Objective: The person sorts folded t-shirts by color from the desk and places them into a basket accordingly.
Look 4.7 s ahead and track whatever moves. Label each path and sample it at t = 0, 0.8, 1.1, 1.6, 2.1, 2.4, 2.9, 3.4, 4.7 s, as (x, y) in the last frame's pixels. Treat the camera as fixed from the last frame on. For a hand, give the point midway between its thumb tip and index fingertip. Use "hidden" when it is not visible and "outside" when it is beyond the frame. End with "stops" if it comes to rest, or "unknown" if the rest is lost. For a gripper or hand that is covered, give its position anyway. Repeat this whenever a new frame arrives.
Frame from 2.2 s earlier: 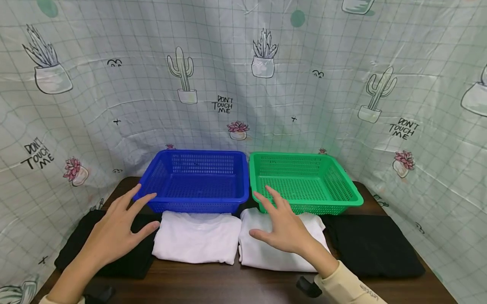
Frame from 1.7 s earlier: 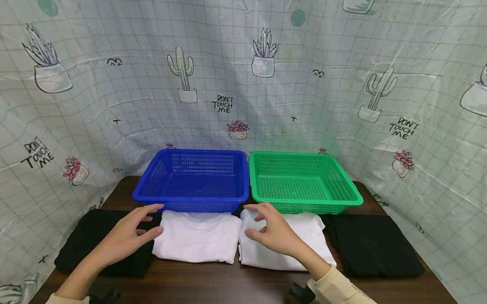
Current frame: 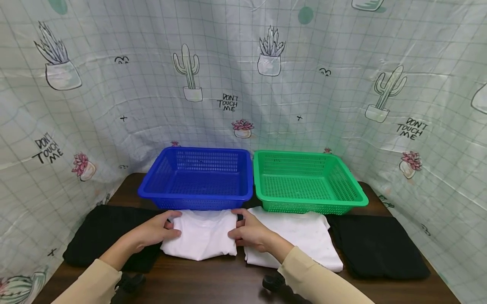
folded white t-shirt: (201, 234) (199, 232) (194, 217) (193, 161) (194, 162) (196, 168) (199, 172) (200, 174) (200, 183)
left hand: (185, 222) (181, 219) (170, 202) (171, 149) (176, 153) (178, 158) (183, 162) (185, 164) (187, 178)
right hand: (231, 222) (229, 216) (230, 200) (228, 149) (223, 152) (224, 159) (225, 165) (225, 167) (222, 178)

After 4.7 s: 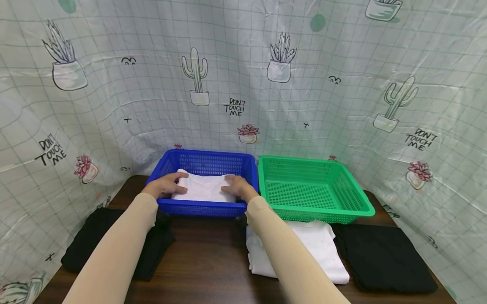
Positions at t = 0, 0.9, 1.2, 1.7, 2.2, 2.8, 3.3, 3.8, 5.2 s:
folded white t-shirt: (204, 188) (206, 189) (206, 189) (217, 194) stops
folded white t-shirt: (295, 250) (295, 250) (295, 250) (295, 250) (295, 250) (295, 250) (295, 250) (298, 250) (284, 252)
left hand: (190, 183) (191, 185) (190, 183) (198, 170) (221, 184) (249, 227) (257, 233) (263, 233) (258, 238)
right hand: (225, 183) (225, 187) (226, 185) (239, 176) (304, 206) (335, 231) (331, 237) (322, 237) (308, 241)

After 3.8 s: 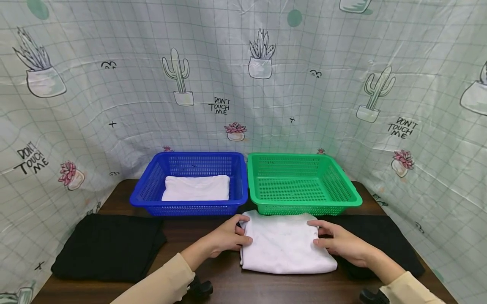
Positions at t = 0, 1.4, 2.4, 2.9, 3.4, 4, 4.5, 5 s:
folded white t-shirt: (285, 243) (271, 245) (229, 202) (200, 170) (196, 172) (196, 175) (195, 181) (196, 183)
left hand: (253, 229) (248, 234) (203, 185) (179, 154) (176, 158) (175, 163) (177, 166) (178, 171)
right hand: (310, 230) (297, 234) (264, 189) (231, 161) (225, 165) (222, 167) (219, 170) (219, 173)

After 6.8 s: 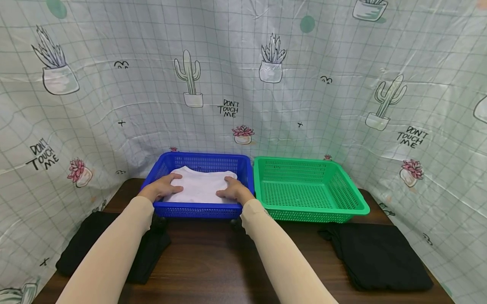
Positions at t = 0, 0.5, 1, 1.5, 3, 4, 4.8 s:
folded black t-shirt: (115, 247) (115, 247) (115, 247) (115, 247) (115, 247) (120, 248) (133, 253)
left hand: (186, 182) (185, 182) (186, 183) (186, 185) (120, 199) (108, 230) (119, 231)
right hand: (224, 185) (223, 185) (222, 187) (222, 188) (189, 225) (183, 240) (175, 233)

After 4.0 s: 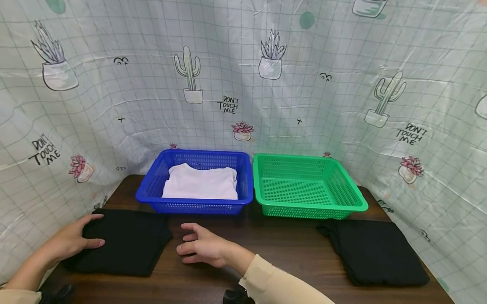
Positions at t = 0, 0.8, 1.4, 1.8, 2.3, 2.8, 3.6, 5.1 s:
folded black t-shirt: (119, 241) (132, 244) (132, 245) (134, 244) (149, 243) (191, 227) (288, 182) (303, 186)
left hand: (109, 226) (119, 227) (119, 228) (124, 228) (140, 226) (176, 209) (269, 167) (288, 174)
right hand: (183, 236) (174, 229) (167, 229) (169, 229) (182, 223) (225, 208) (310, 170) (321, 177)

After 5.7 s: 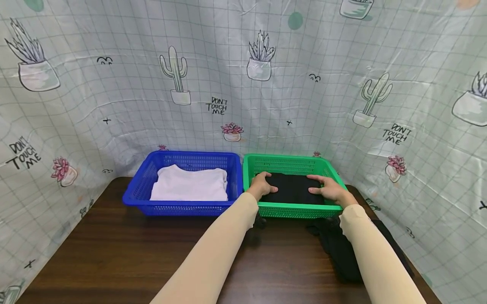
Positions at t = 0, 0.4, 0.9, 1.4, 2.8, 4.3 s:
left hand: (276, 180) (275, 185) (275, 187) (275, 187) (281, 185) (327, 236)
right hand: (309, 182) (307, 185) (307, 188) (307, 191) (313, 188) (382, 234)

